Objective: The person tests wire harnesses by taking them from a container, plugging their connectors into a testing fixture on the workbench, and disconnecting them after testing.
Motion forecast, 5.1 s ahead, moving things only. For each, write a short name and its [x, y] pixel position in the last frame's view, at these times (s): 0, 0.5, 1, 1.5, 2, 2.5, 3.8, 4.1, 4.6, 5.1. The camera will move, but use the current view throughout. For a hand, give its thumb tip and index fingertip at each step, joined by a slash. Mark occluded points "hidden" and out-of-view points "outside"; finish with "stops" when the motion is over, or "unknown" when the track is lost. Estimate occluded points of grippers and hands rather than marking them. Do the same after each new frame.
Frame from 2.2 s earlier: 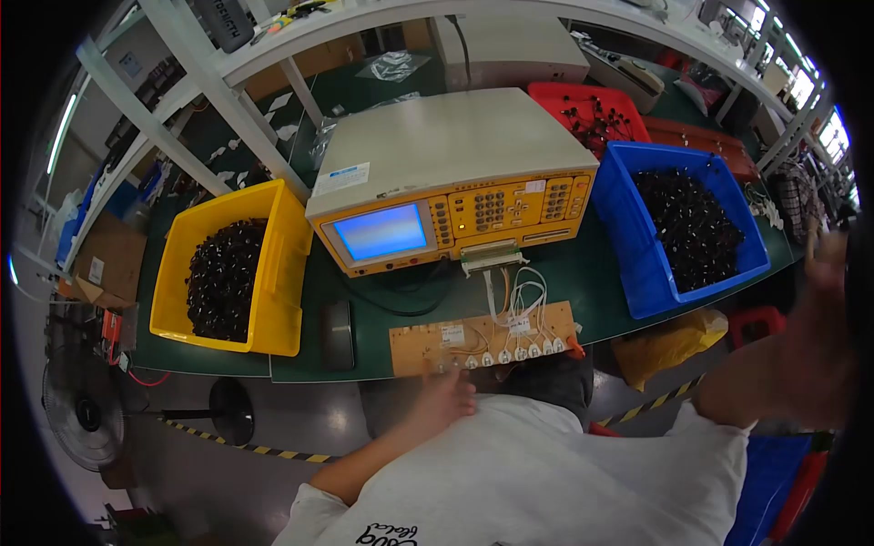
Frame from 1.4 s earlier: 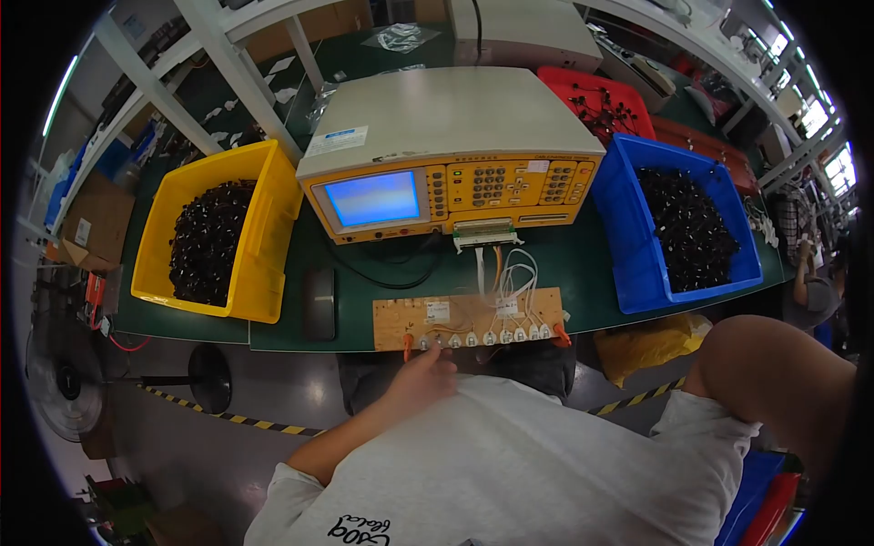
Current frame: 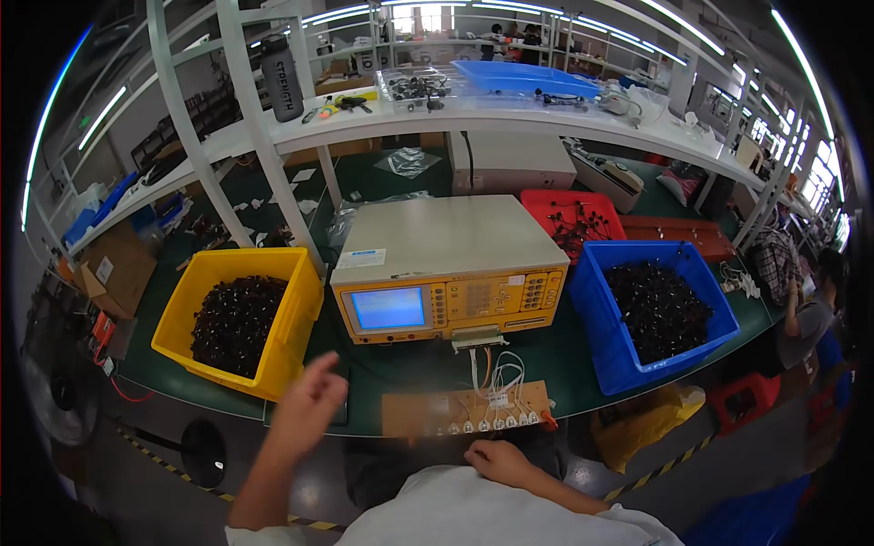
short black wire harness: hidden hidden [216, 300] [447, 436] [469, 440] [470, 439] [450, 446] [453, 446] [457, 445] [462, 445]
left hand: [338, 388]/[335, 360] [265, 338]/[260, 336] [222, 295]/[222, 292] [430, 435]/[439, 434] [436, 439]/[443, 444] [439, 440]/[444, 443] [438, 456]/[432, 447] [320, 375]/[317, 364] [243, 339]/[238, 333] [216, 306]/[213, 302]
right hand: [469, 459]/[471, 456] [606, 361]/[645, 323] [485, 436]/[487, 408] [457, 449]/[450, 434] [507, 439]/[499, 434] [500, 442]/[493, 439] [477, 450]/[481, 460] [471, 453]/[472, 442] [476, 447]/[478, 446] [470, 446]/[455, 448]

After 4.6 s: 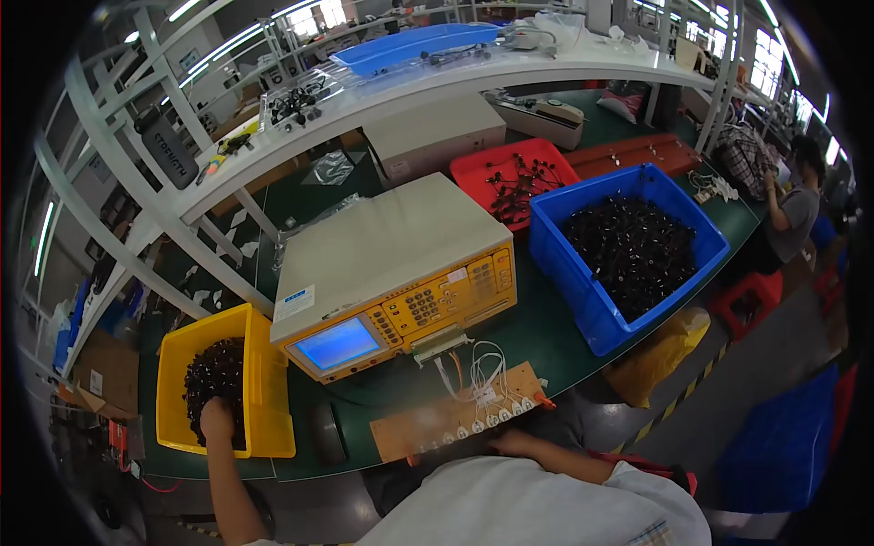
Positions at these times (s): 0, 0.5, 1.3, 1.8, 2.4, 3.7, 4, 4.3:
short black wire harness: hidden [179, 379] [422, 454] [467, 458] [469, 442] [464, 430] stops
left hand: [229, 408]/[223, 404] [189, 394]/[185, 390] [408, 471]/[411, 462] [445, 481]/[448, 477] [438, 453]/[452, 454] [435, 450]/[452, 452] [425, 476]/[419, 458] [240, 399]/[235, 390]
right hand: [483, 440]/[485, 437] [468, 452]/[456, 456] [463, 450]/[453, 428] [490, 444]/[483, 443] [503, 435]/[499, 433] [492, 430]/[491, 440] [493, 429]/[493, 446] [482, 440]/[487, 457]

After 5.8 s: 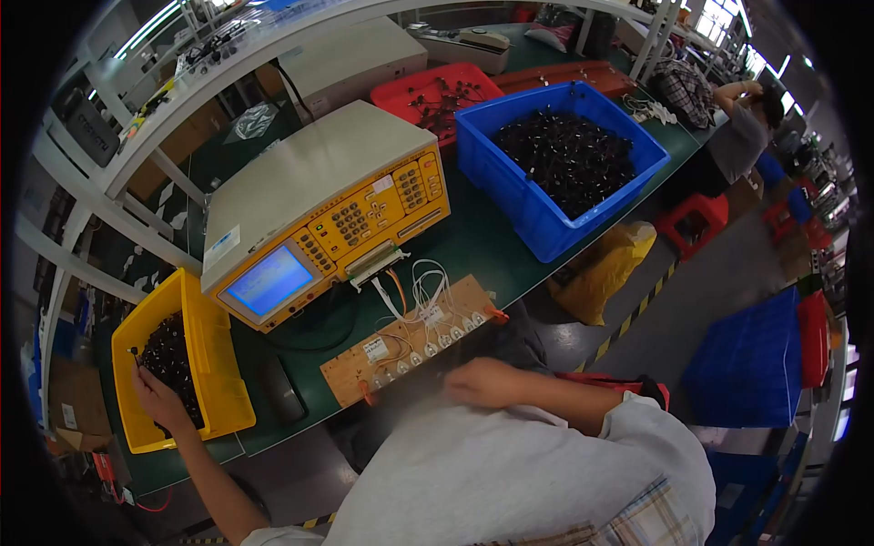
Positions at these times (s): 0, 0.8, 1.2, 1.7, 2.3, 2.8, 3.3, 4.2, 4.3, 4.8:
short black wire harness: [137, 360] [426, 402] [423, 397] [430, 375] [423, 370] [420, 367] [420, 365] hidden hidden hidden
left hand: [144, 368]/[138, 358] [417, 413]/[422, 416] [407, 415]/[412, 417] [409, 399]/[409, 390] [401, 392]/[401, 384] [400, 384]/[399, 378] [399, 386]/[400, 379] [187, 372]/[177, 361] [180, 367]/[175, 361] [183, 366]/[184, 369]
right hand: [446, 396]/[457, 393] [426, 387]/[440, 390] [438, 372]/[439, 373] [459, 365]/[451, 355] [456, 364]/[448, 355] [450, 362]/[442, 354] [455, 356]/[444, 350] [437, 377]/[433, 369] stops

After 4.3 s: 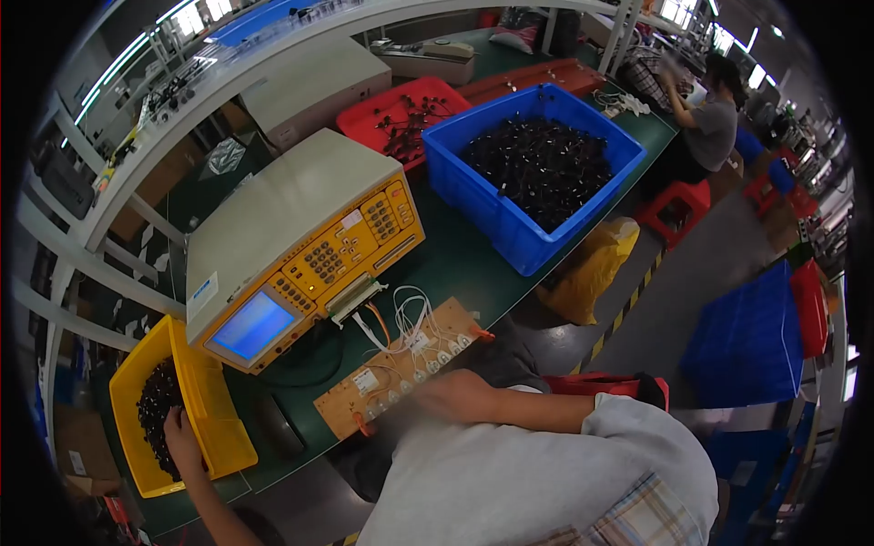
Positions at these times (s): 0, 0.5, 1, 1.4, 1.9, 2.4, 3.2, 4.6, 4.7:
short black wire harness: hidden hidden hidden hidden [149, 423] [411, 423] [418, 398] [412, 394] [411, 392]
left hand: [178, 413]/[173, 407] [180, 412]/[182, 414] [164, 418]/[161, 412] [173, 410]/[168, 405] [172, 431]/[165, 426] [391, 423]/[400, 421] [384, 411]/[394, 408] [381, 411]/[407, 412] [378, 409]/[409, 412]
right hand: [424, 404]/[419, 396] [428, 406]/[423, 399] [417, 409]/[405, 391] [422, 416]/[412, 401] [505, 264]/[518, 220] [429, 430]/[419, 425] [451, 377]/[447, 385] [437, 374]/[443, 389] [437, 374]/[443, 393]

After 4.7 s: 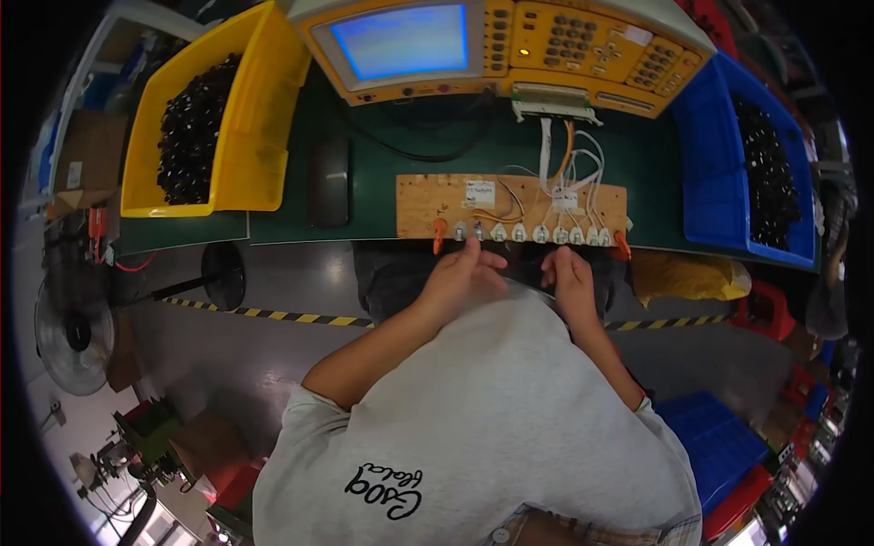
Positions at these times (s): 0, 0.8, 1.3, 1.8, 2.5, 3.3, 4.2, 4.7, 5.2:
short black wire harness: hidden hidden [158, 85] [403, 206] [519, 271] [528, 254] [523, 267] [520, 260] [517, 253]
left hand: [473, 237]/[498, 263] [234, 120]/[231, 117] [155, 104]/[161, 99] [387, 219]/[392, 199] [487, 291]/[488, 292] [479, 244]/[495, 253] [472, 254]/[492, 263] [478, 249]/[495, 259] [480, 248]/[496, 256]
right hand: [559, 248]/[545, 270] [525, 276]/[533, 257] [521, 282]/[524, 275] [622, 251]/[665, 200] [548, 267]/[540, 268] [572, 265]/[567, 263] [564, 274]/[563, 269] [559, 261]/[554, 262] [560, 247]/[546, 255]

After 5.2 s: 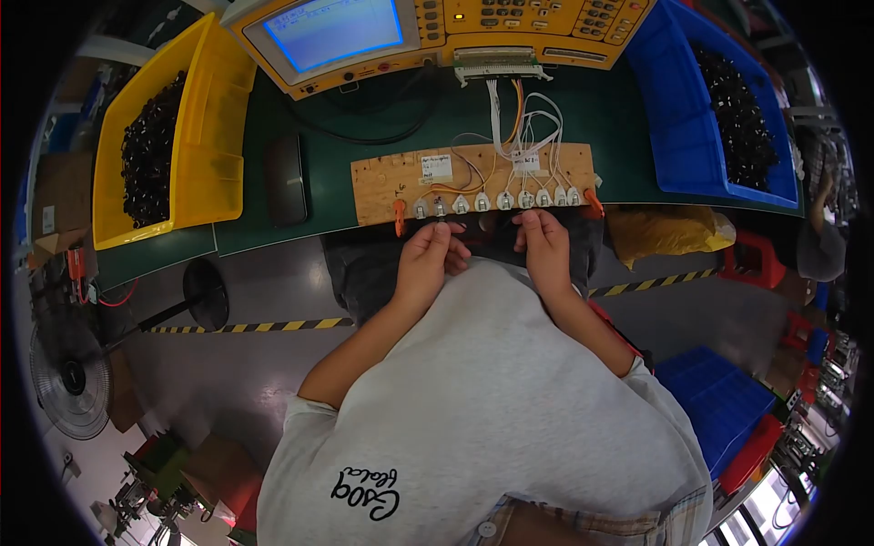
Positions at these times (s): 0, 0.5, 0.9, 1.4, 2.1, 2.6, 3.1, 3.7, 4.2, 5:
short black wire harness: [483, 224] [499, 218] hidden hidden hidden hidden hidden hidden hidden [534, 240]
left hand: [443, 224]/[462, 230] [308, 208]/[282, 190] [316, 203]/[275, 180] [310, 204]/[262, 192] [307, 213]/[284, 207] [308, 213]/[276, 207] [308, 206]/[265, 195] [303, 173]/[264, 146] [305, 162]/[263, 140] [176, 151]/[168, 160]
right hand: [527, 212]/[515, 223] [544, 210]/[522, 229] [539, 233]/[545, 225] [533, 237]/[537, 227] [531, 232]/[536, 221] [531, 232]/[536, 222] [531, 233]/[535, 221] [524, 232]/[527, 221] [531, 231]/[534, 220] [560, 257]/[557, 271]

